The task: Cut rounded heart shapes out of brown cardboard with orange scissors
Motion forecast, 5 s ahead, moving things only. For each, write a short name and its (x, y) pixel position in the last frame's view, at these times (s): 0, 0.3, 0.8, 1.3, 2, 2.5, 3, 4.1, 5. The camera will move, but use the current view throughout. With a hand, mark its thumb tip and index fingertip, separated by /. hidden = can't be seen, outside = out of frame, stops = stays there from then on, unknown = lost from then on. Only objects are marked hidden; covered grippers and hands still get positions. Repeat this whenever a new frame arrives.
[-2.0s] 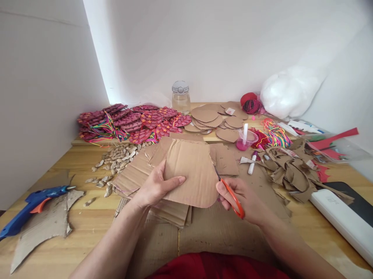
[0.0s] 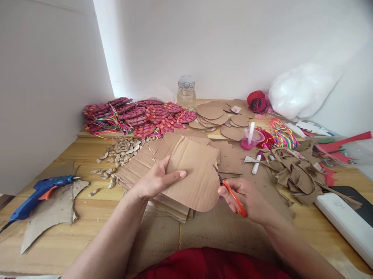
half-cut brown cardboard heart: (193, 174) (194, 178) (194, 178) (193, 181) (190, 181) (191, 180) (190, 177) (190, 169) (204, 194)
orange-handled scissors: (230, 194) (231, 195) (230, 195) (231, 197) (226, 197) (227, 194) (224, 190) (230, 192) (247, 179)
left hand: (187, 172)/(184, 165) (190, 177)/(187, 168) (189, 175)/(186, 167) (190, 178)/(188, 169) (188, 179)/(187, 171) (189, 180)/(187, 170) (187, 169)/(185, 167) (185, 166)/(182, 162) (196, 181)/(198, 175)
right hand: (216, 188)/(231, 200) (216, 188)/(230, 204) (216, 186)/(231, 200) (214, 189)/(228, 204) (211, 189)/(226, 203) (212, 189)/(228, 201) (214, 189)/(223, 199) (218, 185)/(223, 200) (227, 183)/(229, 185)

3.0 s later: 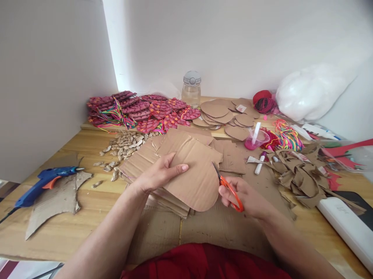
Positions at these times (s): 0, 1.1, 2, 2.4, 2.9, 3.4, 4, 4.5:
half-cut brown cardboard heart: (194, 174) (194, 166) (207, 192) (207, 195) (208, 190) (208, 204) (202, 183) (205, 173)
orange-handled scissors: (228, 188) (233, 190) (252, 178) (251, 185) (251, 179) (254, 185) (221, 171) hidden
left hand: (191, 166)/(189, 164) (189, 163)/(186, 158) (200, 178)/(202, 172) (201, 181)/(202, 177) (202, 181)/(200, 175) (207, 189)/(209, 184) (200, 180)/(199, 168) (201, 172)/(198, 161)
right hand: (218, 187)/(226, 198) (222, 183)/(226, 199) (232, 181)/(232, 184) (232, 181)/(235, 186) (232, 177)/(232, 185) (233, 185)/(234, 189) (214, 176)/(218, 178) (213, 193)/(214, 187)

